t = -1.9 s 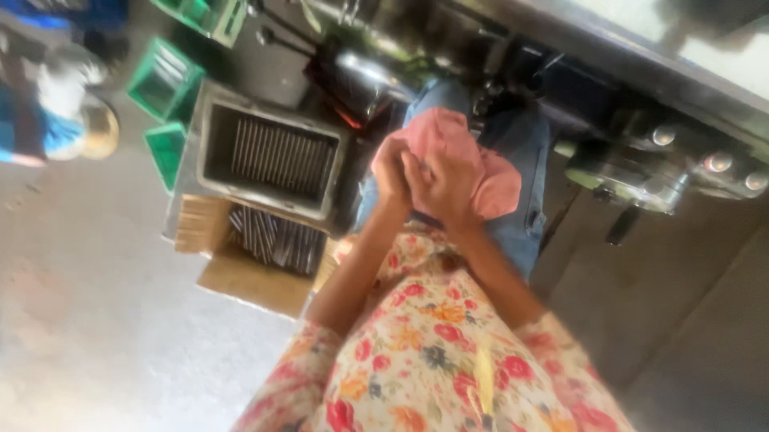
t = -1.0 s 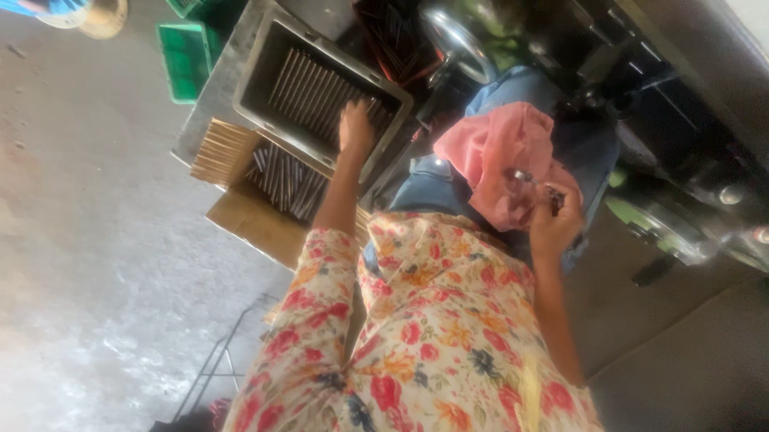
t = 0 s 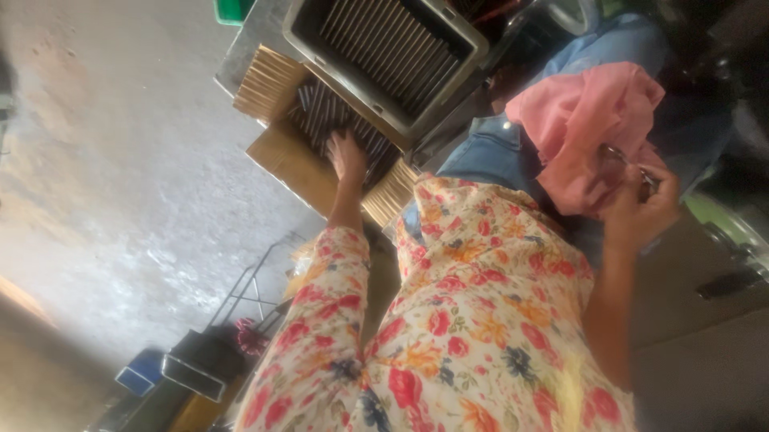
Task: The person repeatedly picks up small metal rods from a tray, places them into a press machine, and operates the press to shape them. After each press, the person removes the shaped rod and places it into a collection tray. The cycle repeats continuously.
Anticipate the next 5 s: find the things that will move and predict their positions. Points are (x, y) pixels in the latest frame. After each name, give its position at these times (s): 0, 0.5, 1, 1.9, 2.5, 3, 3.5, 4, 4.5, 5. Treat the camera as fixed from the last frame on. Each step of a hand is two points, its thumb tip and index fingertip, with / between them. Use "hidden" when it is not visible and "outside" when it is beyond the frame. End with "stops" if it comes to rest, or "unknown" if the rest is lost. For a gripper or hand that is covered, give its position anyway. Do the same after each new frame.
small metal tightening key: (642, 176) (630, 177) (611, 179) (681, 141) (645, 133) (592, 158) (595, 137) (598, 132) (738, 137) (768, 132)
round metal clamp collar: (612, 154) (604, 153) (586, 155) (659, 92) (624, 104) (589, 101) (558, 99) (577, 101) (686, 68) (725, 63)
thin steel rod: hidden (338, 130) (341, 124) (627, 98) (567, 136) (546, 122) (528, 111) (527, 136) (617, 103) (646, 119)
left hand: (356, 141)/(345, 118) (372, 115)/(359, 106) (382, 115)/(370, 113) (624, 104)/(677, 79) (627, 85)/(630, 85) (621, 158)/(650, 143) (558, 104)/(569, 67) (586, 122)/(595, 93) (665, 80)/(654, 89) (730, 76)/(698, 93)
right hand: (631, 169)/(640, 170) (620, 168)/(629, 169) (601, 170)/(609, 170) (681, 127)/(685, 123) (650, 128)/(655, 118) (607, 142)/(602, 164) (605, 138)/(618, 125) (591, 149)/(599, 131) (734, 117)/(757, 128) (767, 114)/(764, 128)

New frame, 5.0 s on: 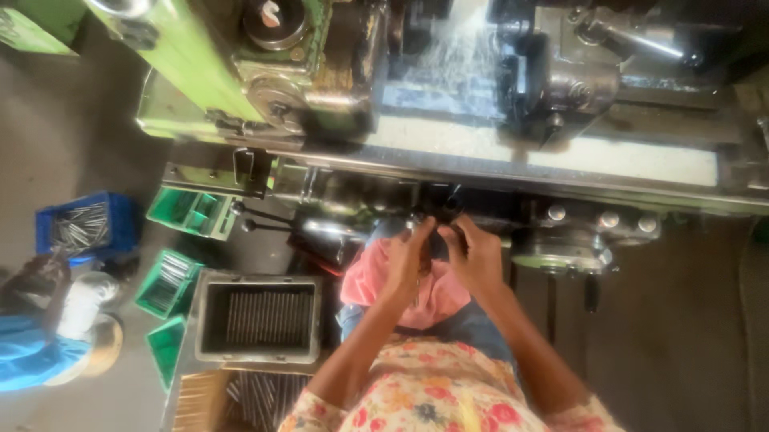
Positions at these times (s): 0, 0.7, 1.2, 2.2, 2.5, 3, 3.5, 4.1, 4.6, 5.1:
small metal tightening key: (452, 233) (457, 230) (619, 149) hidden hidden hidden hidden hidden hidden hidden
round metal clamp collar: (412, 224) (417, 212) (420, 190) hidden hidden hidden (437, 47) (432, 41) (433, 34) (434, 25)
round metal clamp collar: hidden hidden (432, 28) (432, 28) (440, 44) hidden hidden hidden hidden hidden
thin steel rod: (418, 262) (428, 254) (432, 234) (481, 44) (473, 76) (467, 56) (463, 54) (464, 38) (465, 38) (467, 26)
thin steel rod: hidden hidden (467, 27) (464, 37) (466, 68) (431, 95) hidden hidden hidden hidden
chrome lever with black knob: (651, 46) (651, 46) (651, 46) (644, 61) (627, 69) (641, 55) (644, 53) (647, 57) (630, 70) (642, 46)
left hand: (427, 224)/(424, 237) (420, 212)/(418, 234) (419, 201)/(425, 210) (471, 27)/(467, 9) (462, 18)/(471, 20) (438, 44)/(449, 51) (435, 31)/(444, 33) (467, 42)/(444, 29) (463, 45)/(437, 30) (446, 31)/(432, 36)
right hand: (441, 229)/(450, 232) (440, 222)/(454, 223) (598, 133)/(599, 156) (661, 88)/(684, 88) (643, 99)/(668, 96) (669, 76)/(689, 71) (678, 75)/(687, 68) (684, 81)/(697, 79) (655, 108)/(669, 105) (599, 140)/(630, 130)

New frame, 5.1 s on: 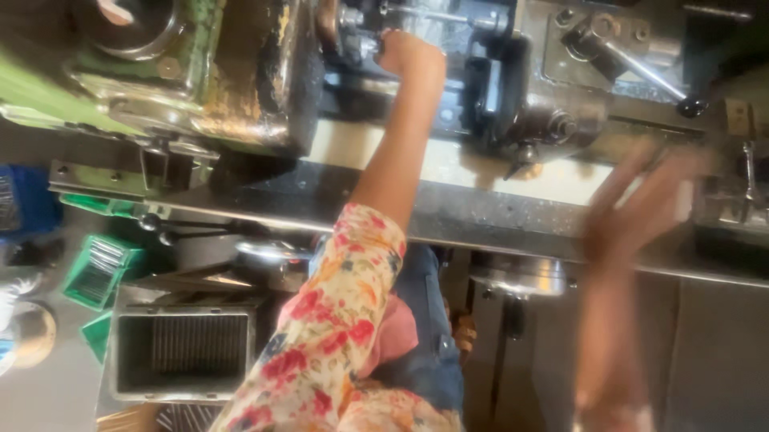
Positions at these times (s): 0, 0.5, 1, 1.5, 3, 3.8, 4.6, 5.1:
small metal tightening key: hidden hidden (375, 297) (380, 299) (395, 289) (454, 300) (456, 312) (452, 306)
round metal clamp collar: hidden (196, 180) (342, 303) (326, 306) (355, 287) (406, 308) (412, 318) (411, 312)
thin steel rod: hidden (198, 189) (342, 308) (327, 308) (296, 319) (244, 340) (255, 315) (251, 320)
left hand: outside/(391, 0) (258, 181)/(208, 164) (359, 293)/(355, 283) (357, 282)/(347, 282) (313, 305)/(303, 305) (255, 332)/(254, 313) (279, 300)/(279, 296) (272, 313)/(276, 297)
right hand: (577, 167)/(614, 156) (495, 214)/(500, 212) (383, 280)/(373, 288) (386, 273)/(372, 279) (388, 287)/(391, 279) (445, 298)/(449, 295) (442, 310)/(453, 306) (440, 304)/(452, 301)

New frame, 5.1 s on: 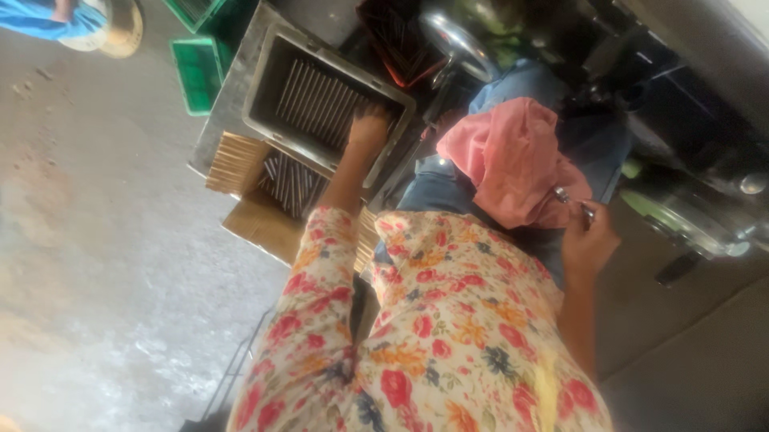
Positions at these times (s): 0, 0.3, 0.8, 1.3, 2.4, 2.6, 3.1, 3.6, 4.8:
small metal tightening key: (584, 210) (597, 214) (598, 214) (554, 191) (582, 131) (570, 133) (543, 135) hidden (564, 152)
round metal clamp collar: (560, 193) (572, 197) (573, 198) (534, 174) hidden hidden (529, 113) hidden (537, 129)
thin steel rod: hidden hidden (301, 205) (295, 176) (473, 137) (518, 127) (516, 128) hidden (486, 161)
left hand: (385, 121)/(394, 106) (310, 169)/(297, 151) (311, 194)/(292, 184) (311, 176)/(302, 170) (569, 130)/(572, 132) (536, 101)/(538, 107) (533, 127)/(550, 111) (515, 163)/(528, 150) (544, 150)/(540, 142)
right hand: (574, 202)/(585, 204) (585, 206)/(594, 210) (586, 209)/(594, 211) (549, 187)/(557, 184) (578, 126)/(581, 116) (556, 131)/(563, 122) (551, 133)/(536, 130) (526, 146)/(514, 163) (559, 168)/(559, 156)

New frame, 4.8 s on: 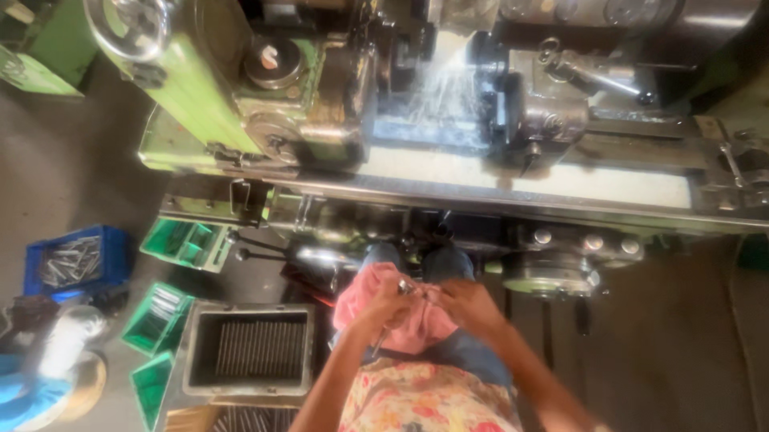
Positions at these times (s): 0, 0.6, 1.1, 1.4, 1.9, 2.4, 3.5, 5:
small metal tightening key: (433, 290) (439, 291) (447, 282) (452, 267) hidden hidden hidden hidden
round metal clamp collar: hidden (418, 66) (418, 66) (418, 66) (418, 66) (418, 66) (422, 72) (410, 141)
round metal clamp collar: (405, 287) (414, 283) (414, 274) (416, 251) (434, 109) hidden hidden (418, 66)
thin steel rod: hidden (449, 66) (449, 66) (449, 66) (449, 66) (449, 66) (447, 76) (409, 153)
thin steel rod: (387, 326) (394, 325) (412, 293) (414, 267) (442, 147) (456, 100) (446, 95) (450, 67)
chrome lever with black knob: (608, 82) (608, 82) (608, 82) (608, 82) (607, 87) (604, 99) (611, 98) (609, 84)
left hand: (418, 296)/(415, 294) (432, 293)/(429, 292) (435, 280)/(431, 294) (434, 260)/(431, 268) (445, 112)/(452, 117) (448, 68)/(444, 63) (452, 90)/(431, 71) (422, 163)/(410, 143)
right hand: (439, 303)/(432, 295) (450, 298)/(446, 290) (449, 281)/(458, 272) (441, 259)/(466, 260) (624, 100)/(639, 108) (628, 130)/(640, 128) (639, 123)/(657, 122) (519, 227)/(524, 226)

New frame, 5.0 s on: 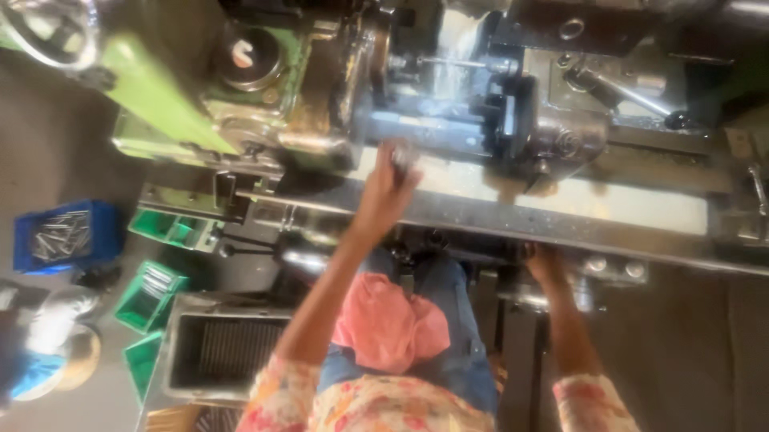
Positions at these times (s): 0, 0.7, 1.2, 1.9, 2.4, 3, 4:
small metal tightening key: hidden (435, 318) (449, 320) (445, 315) (441, 311) (494, 323) (475, 320)
round metal clamp collar: (402, 157) (400, 309) (405, 315) (403, 309) (388, 301) (443, 319) (423, 324)
thin steel rod: (400, 172) (400, 314) (404, 320) (395, 318) (385, 353) (275, 346) hidden
left hand: (418, 170)/(406, 146) (425, 299)/(422, 301) (429, 307)/(415, 307) (421, 291)/(414, 302) (412, 324)/(409, 327) (289, 349)/(284, 328) (287, 402)/(274, 401)
right hand: (519, 233)/(524, 231) (443, 294)/(434, 305) (448, 297)/(442, 314) (442, 301)/(437, 311) (431, 302)/(438, 298) (482, 320)/(491, 320) (467, 323)/(480, 321)

